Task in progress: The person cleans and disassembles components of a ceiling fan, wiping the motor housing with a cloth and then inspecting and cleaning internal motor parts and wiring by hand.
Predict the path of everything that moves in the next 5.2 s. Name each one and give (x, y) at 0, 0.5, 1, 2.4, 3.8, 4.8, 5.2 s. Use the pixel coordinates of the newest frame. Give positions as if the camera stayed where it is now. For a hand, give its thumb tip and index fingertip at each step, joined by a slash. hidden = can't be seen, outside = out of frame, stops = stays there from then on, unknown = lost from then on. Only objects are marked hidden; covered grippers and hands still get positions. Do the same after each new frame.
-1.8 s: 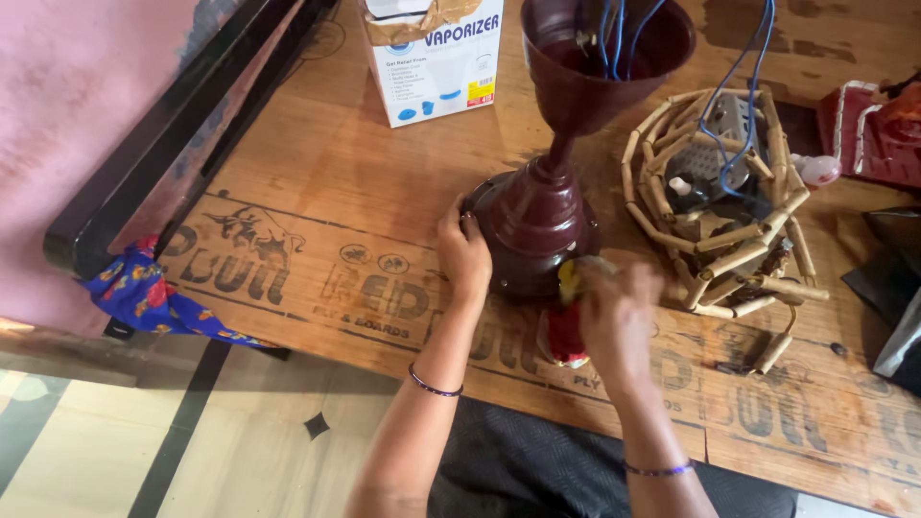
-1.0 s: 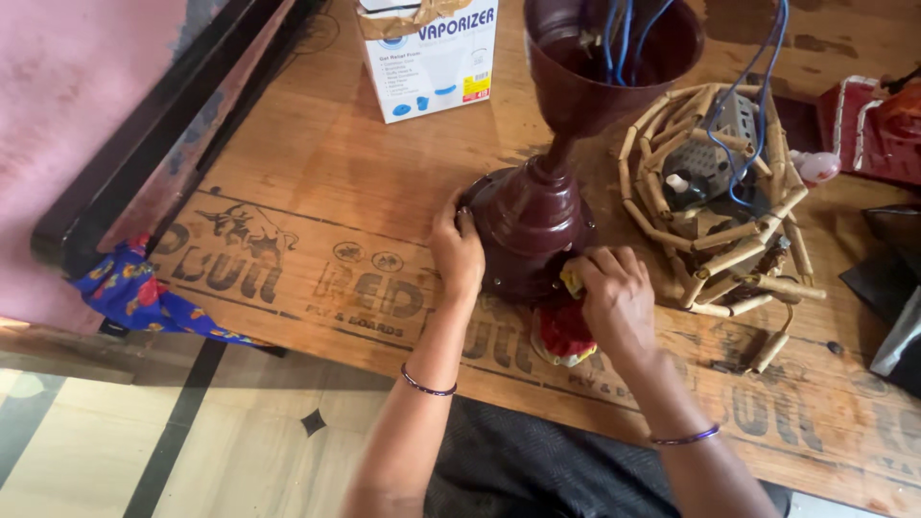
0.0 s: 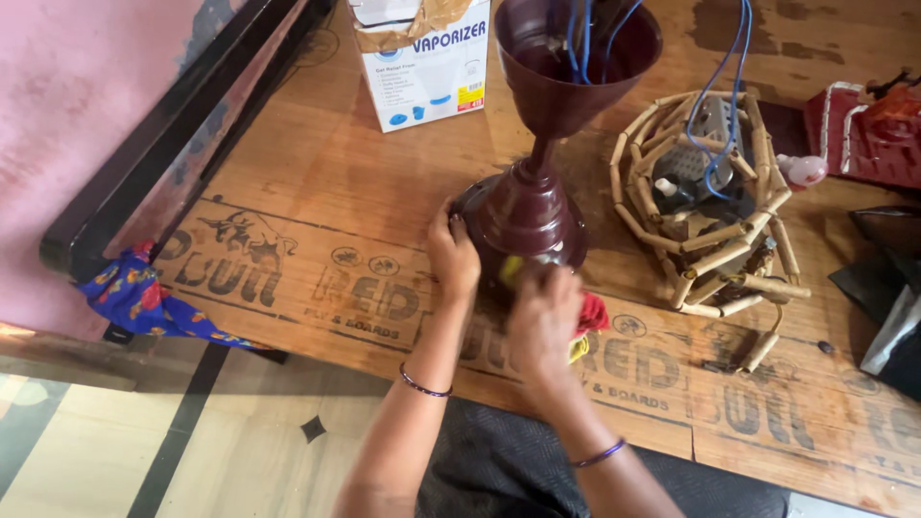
maroon ceiling fan motor with downrod and blue wires: (530, 191) (538, 202) (533, 197) (533, 192) (513, 216) (399, 210) (437, 181)
red and yellow-green cloth: (581, 314) (565, 317) (559, 306) (541, 324) (579, 325) (569, 319) (433, 339)
left hand: (456, 216)/(452, 197) (450, 211)/(435, 200) (458, 212)/(457, 195) (452, 209)/(452, 197) (504, 144)/(500, 146) (303, 152)/(325, 177) (375, 114)/(384, 149)
right hand: (533, 294)/(524, 267) (602, 265)/(592, 238) (496, 312)/(482, 295) (557, 322)/(534, 303) (629, 321)/(637, 304) (614, 311)/(627, 300) (430, 347)/(422, 308)

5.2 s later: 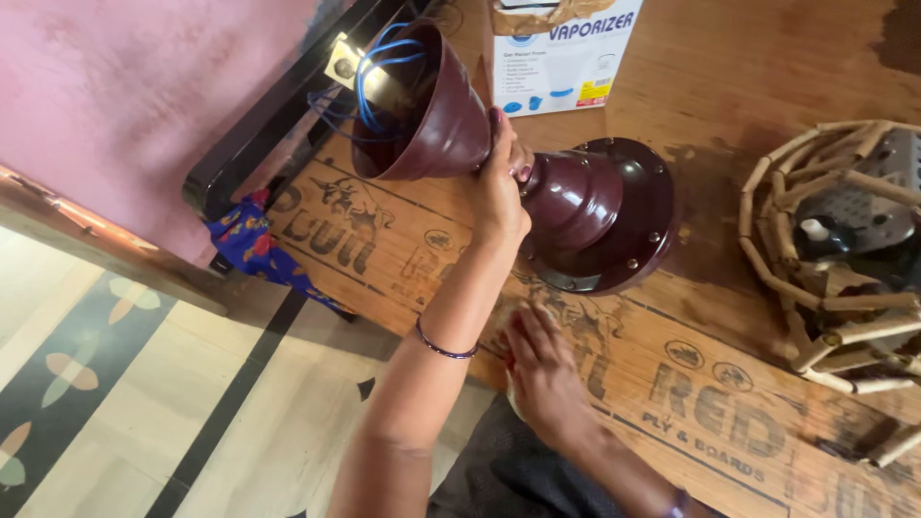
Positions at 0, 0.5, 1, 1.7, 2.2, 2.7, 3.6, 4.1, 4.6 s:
maroon ceiling fan motor with downrod and blue wires: (553, 190) (536, 190) (495, 176) (546, 181) (487, 181) (444, 203) (443, 202) (449, 200) (478, 212)
red and yellow-green cloth: (515, 350) hidden hidden hidden hidden (562, 295) (572, 297) stops
left hand: (501, 112)/(502, 149) (472, 110)/(475, 138) (416, 114)/(430, 140) (490, 92)/(489, 111) (409, 120)/(421, 144) (378, 153)/(387, 172) (389, 156)/(395, 169) (385, 163)/(406, 174) (509, 152)/(529, 121)
right hand: (510, 357)/(510, 316) (377, 302)/(375, 259) (426, 260)/(448, 221) (459, 265)/(493, 222) (607, 315)/(618, 282) (577, 332)/(566, 302) stops

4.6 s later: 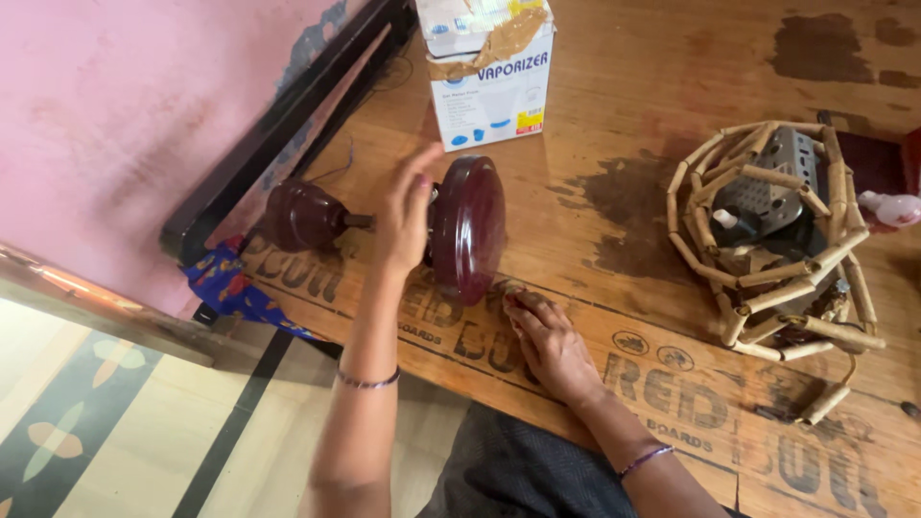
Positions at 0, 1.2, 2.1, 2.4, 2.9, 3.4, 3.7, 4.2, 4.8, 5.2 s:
maroon ceiling fan motor with downrod and blue wires: (409, 227) (388, 227) (382, 229) (382, 224) (395, 229) (389, 222) (394, 216) (395, 222) (400, 223) (402, 231)
red and yellow-green cloth: (512, 296) (479, 220) (485, 264) (451, 236) (423, 268) (454, 224) (485, 227) (508, 291) (481, 311) (516, 281)
left hand: (425, 173)/(443, 146) (428, 191)/(451, 162) (421, 199)/(444, 169) (420, 193)/(445, 161) (416, 197)/(452, 175) (400, 218)/(443, 168) (442, 215)/(445, 167) (428, 219)/(446, 167) (443, 203)/(459, 163) (470, 179)/(458, 173)
right hand: (519, 330)/(510, 302) (471, 141)/(475, 147) (470, 151)/(472, 146) (436, 269)/(430, 260) (435, 313)/(412, 301) (454, 188)/(450, 186) (482, 151)/(470, 156) (531, 204)/(508, 218) (453, 332)/(513, 272) (527, 246)/(542, 232)

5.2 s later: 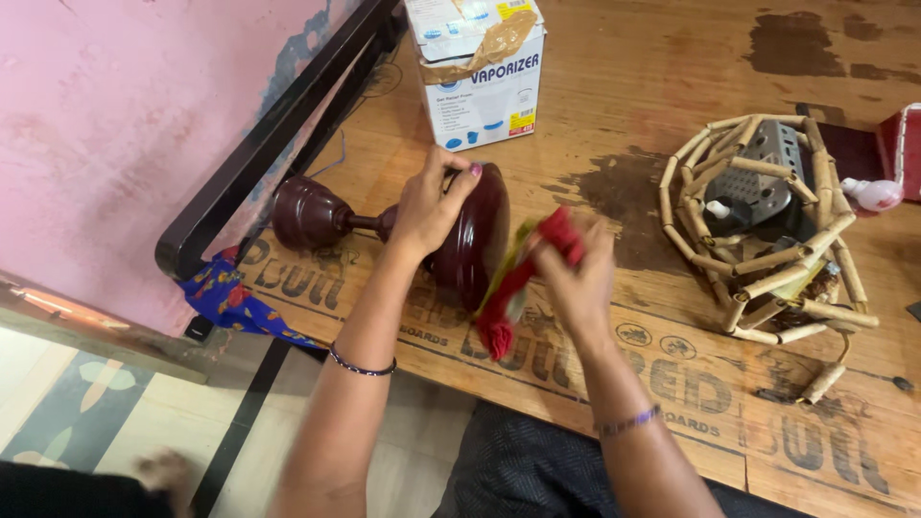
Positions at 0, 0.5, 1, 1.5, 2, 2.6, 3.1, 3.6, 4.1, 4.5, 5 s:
red and yellow-green cloth: (524, 273) (489, 275) (519, 226) (495, 237) (480, 271) (509, 264) (523, 244) (489, 202) (509, 224) (515, 241) (480, 293)
left hand: (474, 173)/(461, 167) (468, 184)/(465, 159) (469, 185)/(468, 159) (466, 183)/(467, 159) (466, 189)/(467, 162) (456, 182)/(463, 161) (458, 187)/(465, 163) (441, 175)/(459, 164) (474, 192)/(470, 159) (465, 171)/(464, 149) (456, 150)/(454, 148)
right hand: (534, 238)/(547, 224) (456, 307)/(477, 262) (512, 214)/(513, 199) (494, 241)/(490, 209) (465, 296)/(468, 256) (503, 280)/(513, 258) (520, 235)/(510, 228) (471, 191)/(457, 159) (513, 221)/(512, 212) (500, 255)/(504, 233) (476, 300)/(486, 275)

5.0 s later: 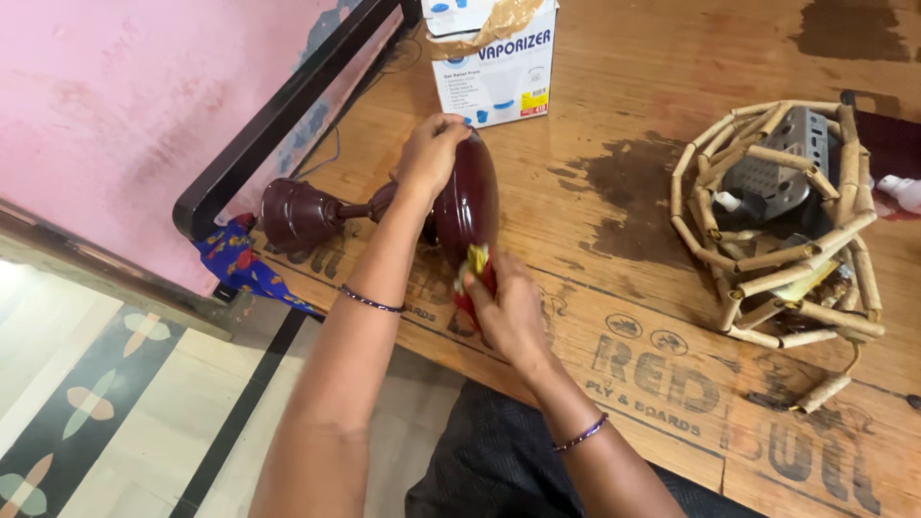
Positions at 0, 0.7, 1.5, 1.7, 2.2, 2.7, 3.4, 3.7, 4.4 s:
maroon ceiling fan motor with downrod and blue wires: (400, 206) (408, 194) (400, 213) (391, 220) (367, 239) (363, 241) (359, 235) (355, 233) (357, 241)
red and yellow-green cloth: (473, 278) (473, 251) (455, 169) (461, 168) (474, 177) (500, 252) (452, 165) (498, 228) (429, 199)
left hand: (461, 131)/(461, 129) (477, 104)/(482, 118) (437, 128)/(435, 102) (442, 144)/(426, 111) (445, 247)/(423, 189) (434, 266)/(417, 206) (403, 255)/(421, 206) (397, 243)/(420, 197) (402, 232)/(420, 198)
right hand: (468, 285)/(482, 261) (477, 293)/(451, 264) (470, 177)/(467, 154) (468, 148)/(456, 138) (490, 155)/(480, 160) (515, 251)/(499, 244) (463, 161)/(456, 156) (501, 241)/(491, 237) (450, 165)/(444, 168)

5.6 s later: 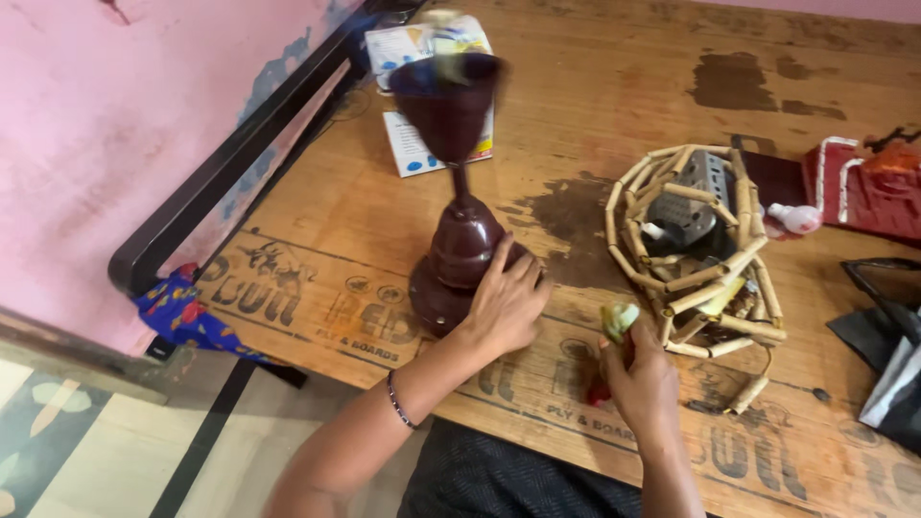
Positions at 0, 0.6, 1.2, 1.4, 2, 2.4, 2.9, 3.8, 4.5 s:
maroon ceiling fan motor with downrod and blue wires: (465, 227) (472, 221) (473, 219) (477, 218) (480, 211) (480, 211) (480, 211) (480, 211) (475, 219)
red and yellow-green cloth: (613, 342) (605, 346) (596, 349) (596, 350) (603, 354) stops
left hand: (525, 317)/(538, 278) (506, 273)/(473, 240) (505, 227)/(468, 191) (513, 223)/(473, 186) (645, 181)/(586, 144) (603, 149)/(633, 119) (403, 164)/(411, 167) (411, 15)/(414, 12) (329, 119)/(299, 98)
right hand: (609, 340)/(624, 321) (591, 360)/(616, 336) (587, 365)/(600, 338) (588, 367)/(599, 338) (576, 363)/(598, 334) (583, 365)/(600, 339) (589, 372)/(602, 348) (592, 369)/(604, 346) (454, 128)/(486, 0)

